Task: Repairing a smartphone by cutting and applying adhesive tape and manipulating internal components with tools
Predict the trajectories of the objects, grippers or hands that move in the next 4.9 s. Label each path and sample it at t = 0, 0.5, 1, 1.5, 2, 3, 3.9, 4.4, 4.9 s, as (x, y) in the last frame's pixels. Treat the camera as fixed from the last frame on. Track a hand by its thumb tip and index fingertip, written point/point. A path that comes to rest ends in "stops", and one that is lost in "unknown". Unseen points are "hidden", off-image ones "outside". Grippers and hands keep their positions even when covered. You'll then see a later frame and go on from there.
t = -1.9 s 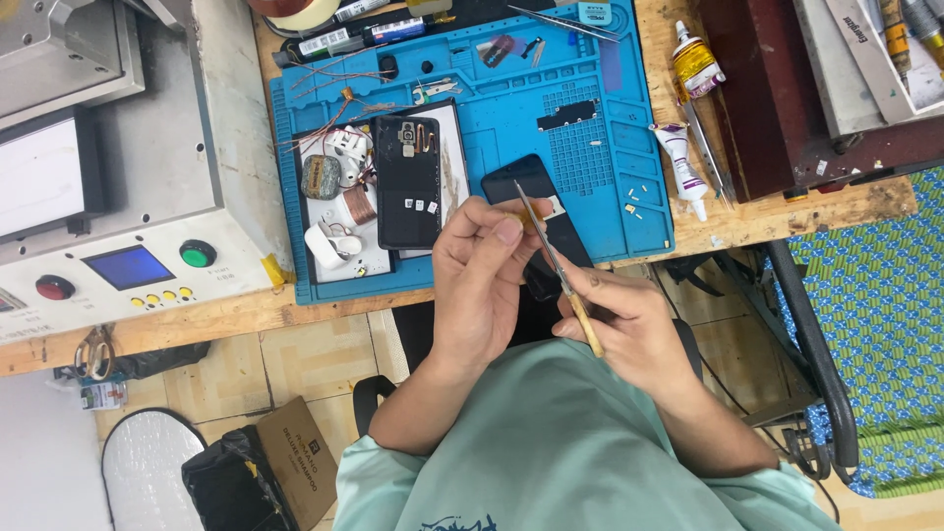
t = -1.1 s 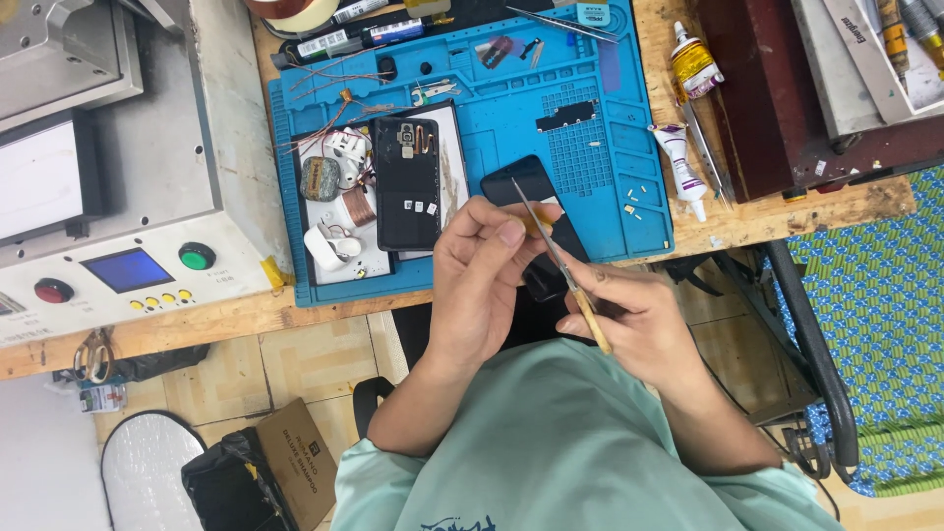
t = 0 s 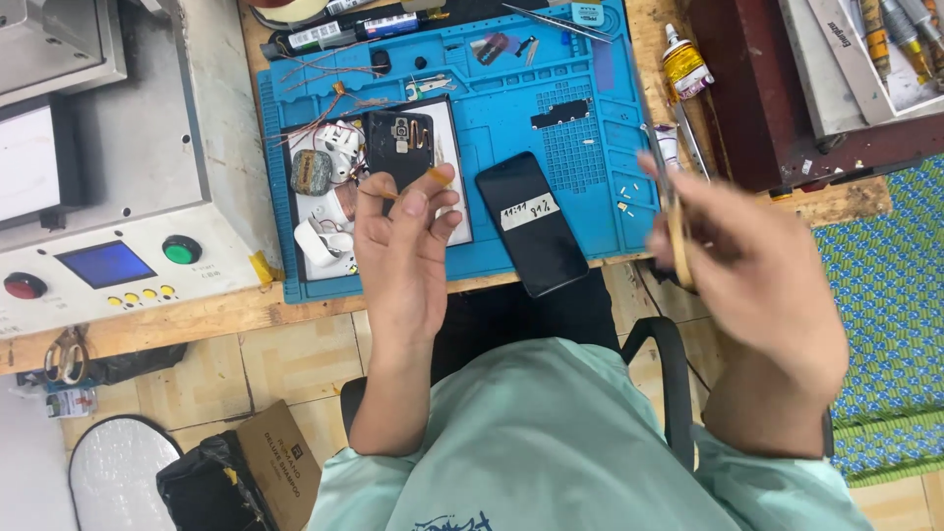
yellow-handled scissors: (671, 211) (463, 42) (472, 59) stops
perforated metal tweezers: (561, 22) hidden hidden hidden (666, 268) (711, 252) (723, 235) (722, 219) (708, 189)
blue smartphone with white label: (531, 224) (531, 224) (531, 224) (531, 224) (531, 224) (531, 224) (529, 233) (552, 207) (561, 220)
yellow adhesive tape strip: (423, 183) (389, 221) (433, 211) (477, 207) (491, 256) (518, 254) (526, 197) hidden hidden
small yellow tape piece: (441, 176) (451, 193) (460, 209) (502, 206) (530, 223) (589, 262) (613, 244) (631, 234) (608, 205)
left hand: (417, 197)/(393, 194) (400, 224)/(359, 222) (448, 213)/(414, 207) (486, 216)/(457, 206) (533, 258)/(487, 248) (556, 255)/(514, 248) (478, 227)/(523, 193) (502, 227)/(520, 174) (510, 228)/(515, 244)
right hand: (662, 237)/(651, 171) (515, 21)/(498, 30) unknown

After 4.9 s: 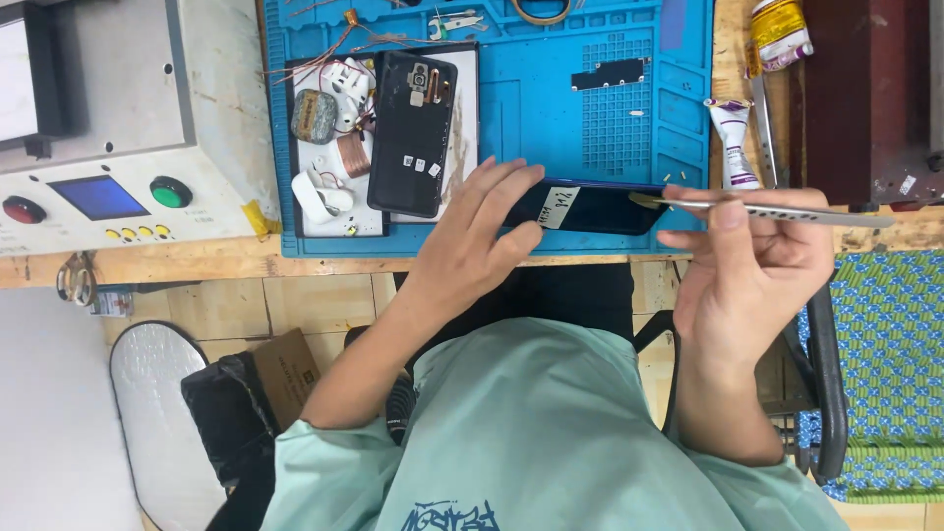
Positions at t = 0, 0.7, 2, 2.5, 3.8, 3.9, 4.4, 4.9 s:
perforated metal tweezers: (774, 212) (693, 175) (687, 190) (681, 194) (686, 231) (686, 231) (682, 238) (690, 228)
blue smartphone with white label: (584, 208) (574, 221) (571, 212) (577, 218) (584, 241) (586, 241) (585, 239) (584, 233)
small yellow tape piece: (643, 199) (596, 175) (583, 200) (578, 206) (562, 239) (564, 238) (565, 234) (562, 224)
left hand: (522, 212)/(525, 232) (540, 243)/(529, 256) (528, 247)/(524, 250) (540, 248)/(526, 262) (505, 270)/(499, 301) (508, 269)/(501, 304) (515, 268)/(505, 300) (519, 260)/(512, 290)
right hand: (729, 198)/(738, 200) (659, 159)/(669, 164) (646, 168)/(663, 177) (639, 179)/(654, 189) (614, 218)/(629, 231) (612, 220)/(624, 231) (608, 223)/(621, 231) (622, 211)/(636, 222)

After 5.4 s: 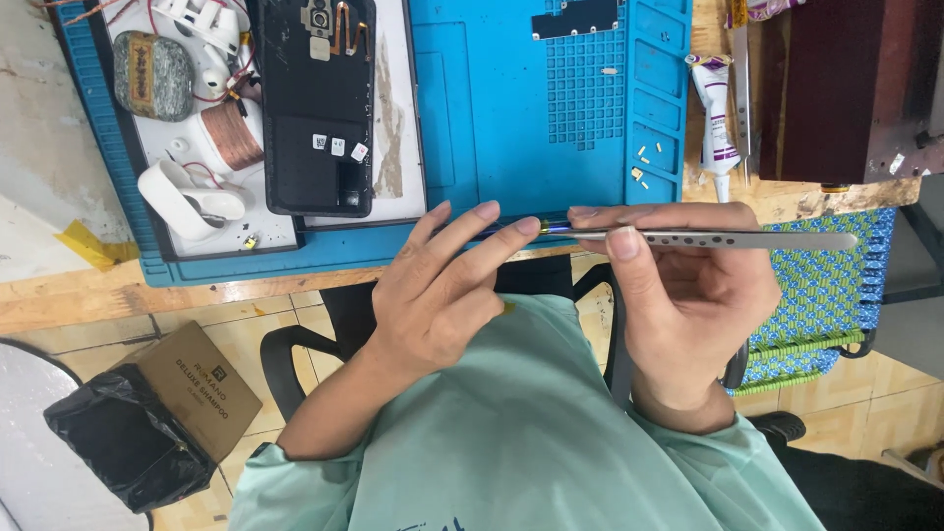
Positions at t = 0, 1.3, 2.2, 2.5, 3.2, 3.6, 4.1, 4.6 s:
perforated metal tweezers: (705, 239) (709, 273) (700, 260) (696, 267) (695, 270) (692, 272) (689, 283) (691, 284)
blue smartphone with white label: (561, 227) (553, 234) (545, 227) stops
yellow adhesive tape strip: (504, 305) (489, 349) (481, 338) (483, 334) (492, 332) (496, 327) (496, 327) (504, 320)
small yellow tape piece: (544, 226) (547, 262) (541, 266) (539, 256) (540, 253) (540, 253) stops
left hand: (494, 272)/(479, 311) (474, 327)/(498, 279) (469, 303)/(462, 331) (470, 304)/(467, 330) (474, 311)/(478, 331) (479, 295)/(484, 327) (480, 289)/(484, 328) (488, 298)/(492, 327)
right hand: (617, 221)/(635, 220) (623, 263)/(638, 255) (625, 252)/(638, 257) (629, 253)/(643, 255) (628, 259)/(646, 255) (629, 257)/(646, 255) (617, 263)/(638, 257) (620, 262)/(639, 258)

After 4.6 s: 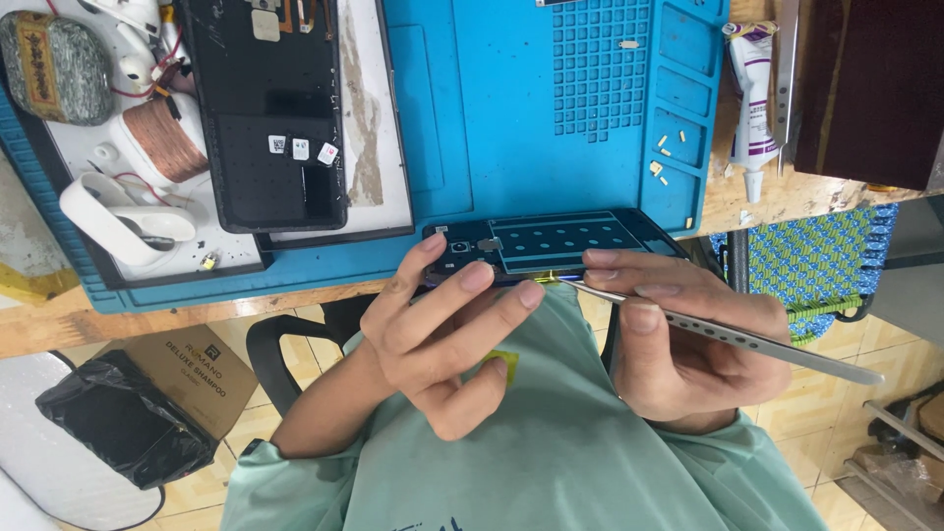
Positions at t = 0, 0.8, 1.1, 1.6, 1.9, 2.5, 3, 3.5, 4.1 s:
perforated metal tweezers: (726, 332) (737, 326) (727, 325) (729, 322) (729, 315) (781, 308) (644, 427) (600, 382) (704, 283)
blue smartphone with white label: (552, 248) (554, 246) (553, 245) (553, 242) (554, 243) (570, 244) (546, 251) (539, 249) (550, 235)
yellow adhesive tape strip: (504, 364) (507, 354) (507, 354) (525, 347) (524, 332) (535, 313) (520, 307) hidden hidden
small yellow tape piece: (546, 277) (551, 276) (548, 273) (550, 270) (551, 269) (553, 265) (537, 263) (521, 266) (530, 247)
left hand: (486, 339)/(491, 372) (484, 336)/(495, 358) (484, 337)/(492, 359) (516, 344)/(511, 351) (513, 308)/(504, 322) (516, 293)/(513, 305) (489, 290)/(501, 299) (464, 296)/(488, 287) (483, 262)/(484, 255)
right hand: (641, 300)/(663, 294) (667, 303)/(685, 291) (643, 293)/(659, 286) (639, 289)/(657, 284) (649, 286)/(672, 283) (713, 279)/(719, 269) (569, 386)/(630, 303) (560, 341)/(586, 295) (619, 225)/(691, 271)

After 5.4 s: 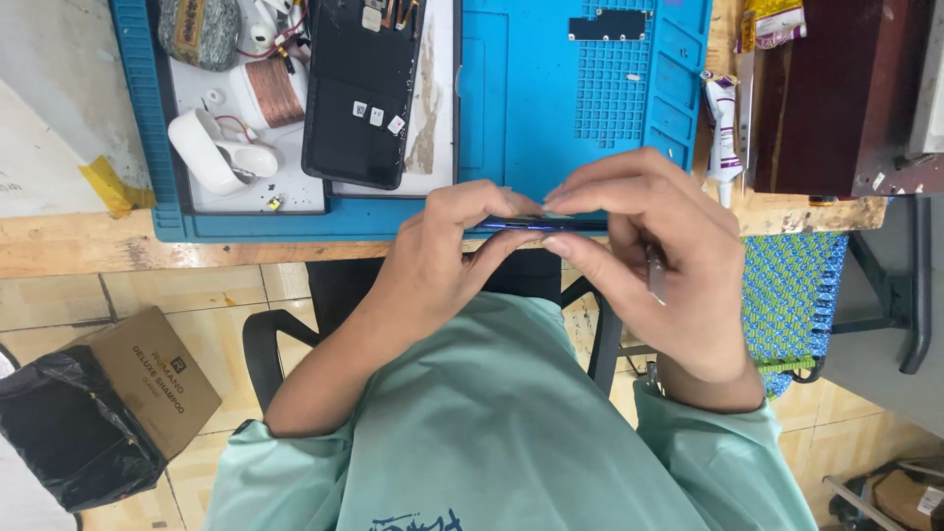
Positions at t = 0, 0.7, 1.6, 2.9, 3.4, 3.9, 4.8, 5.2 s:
perforated metal tweezers: (653, 268) (752, 271) (626, 271) (642, 252) (629, 265) (623, 265) (641, 281) (654, 279)
blue smartphone with white label: (546, 224) (565, 220) (586, 209) stops
yellow adhesive tape strip: hidden (627, 262) (561, 265) (571, 251) (563, 260) (554, 261) (573, 282) (589, 280)
left hand: (532, 241)/(518, 208) (534, 247)/(530, 176) (517, 247)/(519, 222) (533, 241)/(531, 202) (526, 244)/(531, 215) (516, 250)/(531, 232) (519, 248)/(536, 223) (535, 233)/(542, 205)
right hand: (548, 230)/(561, 211) (636, 256)/(677, 237) (577, 265)/(631, 264) (594, 250)/(642, 247) (583, 261)/(638, 259) (575, 261)/(627, 259) (591, 280)/(641, 233) (602, 270)/(607, 274)

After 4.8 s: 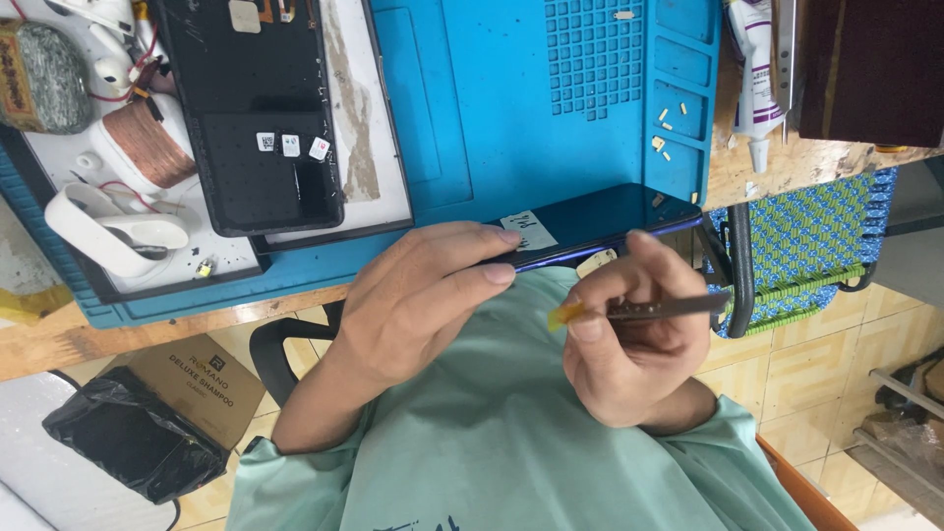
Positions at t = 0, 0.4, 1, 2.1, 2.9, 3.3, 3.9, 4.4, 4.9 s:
perforated metal tweezers: (649, 308) (664, 319) (680, 302) (631, 305) (638, 292) (595, 295) (596, 292) (597, 287) (611, 301)
yellow adhesive tape strip: (565, 314) (581, 324) (597, 293) (550, 289) (566, 283) (525, 275) (532, 270) (545, 270) (550, 271)
left hand: (492, 288)/(505, 266) (507, 273)/(505, 252) (485, 278)/(502, 281) (529, 297)/(531, 286) (489, 309)/(500, 299) (492, 292)/(508, 277) (516, 295)/(503, 249) (508, 295)/(513, 251) (499, 285)/(533, 251)
right hand: (586, 313)/(646, 241) (596, 314)/(605, 311) (619, 291)/(633, 284) (566, 294)/(585, 281) (585, 290)/(606, 287) (573, 303)/(557, 290) (573, 295)/(557, 287) (572, 291)/(555, 287) (601, 294)/(577, 283)

